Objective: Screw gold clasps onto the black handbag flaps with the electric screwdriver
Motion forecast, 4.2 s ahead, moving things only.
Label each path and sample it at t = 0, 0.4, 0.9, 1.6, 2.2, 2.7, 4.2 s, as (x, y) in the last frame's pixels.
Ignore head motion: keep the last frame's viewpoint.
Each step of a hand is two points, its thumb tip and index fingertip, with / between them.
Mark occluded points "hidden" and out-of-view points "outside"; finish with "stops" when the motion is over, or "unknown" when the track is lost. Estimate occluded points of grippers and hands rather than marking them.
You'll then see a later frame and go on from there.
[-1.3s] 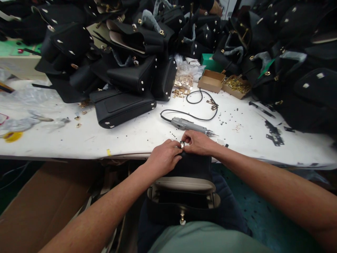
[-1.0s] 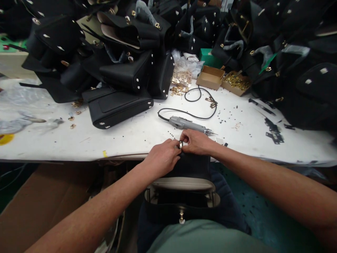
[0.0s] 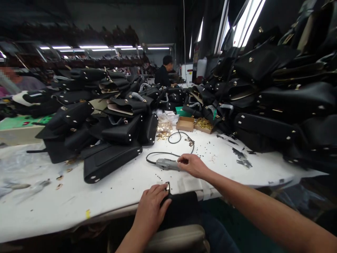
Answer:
grey electric screwdriver: (171, 164) (171, 164) (171, 164) (171, 164) (171, 164) (171, 164) (222, 137)
gold clasp backing plate: hidden (188, 139) (177, 148) (167, 188) (167, 186) stops
left hand: (168, 200)/(170, 195) (167, 199)/(169, 194) (167, 199)/(170, 195) (168, 200)/(169, 191) (168, 200)/(171, 192) (168, 200)/(172, 191) (171, 198)/(171, 187)
right hand: (180, 165)/(178, 164) (189, 142)/(188, 142) (177, 152)/(177, 150) (167, 186)/(168, 188) (170, 185)/(170, 187) (171, 184)/(171, 186) (211, 135)/(214, 139)

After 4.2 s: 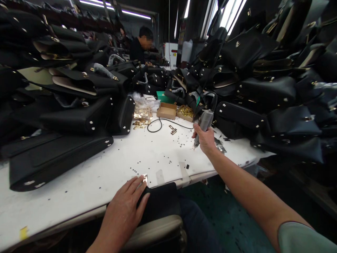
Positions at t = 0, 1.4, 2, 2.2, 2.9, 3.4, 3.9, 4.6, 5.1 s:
grey electric screwdriver: (204, 126) (165, 151) (161, 153) (161, 153) (161, 154) (162, 147) (155, 148) (140, 154) (179, 135)
right hand: (194, 124)/(196, 128) (153, 147)/(157, 153) (147, 150)/(153, 156) (147, 151)/(152, 157) (145, 152)/(152, 158) (146, 147)/(151, 152) (135, 153)/(140, 156) (121, 169)/(130, 170) (167, 136)/(167, 143)

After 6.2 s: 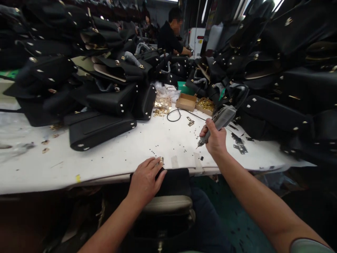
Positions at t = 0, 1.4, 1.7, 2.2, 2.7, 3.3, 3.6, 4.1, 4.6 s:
grey electric screwdriver: (217, 124) (172, 139) (172, 139) (173, 139) (176, 136) (171, 140) (165, 142) (158, 146) (173, 130)
left hand: (164, 171)/(164, 164) (162, 171)/(164, 165) (162, 171)/(164, 165) (161, 171)/(165, 165) (163, 171)/(163, 165) (162, 171)/(157, 155) (162, 171)/(158, 157) (162, 171)/(159, 163) (158, 177)/(157, 173)
right hand: (207, 119)/(207, 126) (161, 136)/(165, 144) (161, 136)/(165, 143) (161, 137)/(164, 145) (165, 134)/(168, 142) (158, 140)/(161, 145) (151, 146)/(156, 151) (144, 154)/(150, 157) (160, 128)/(162, 136)

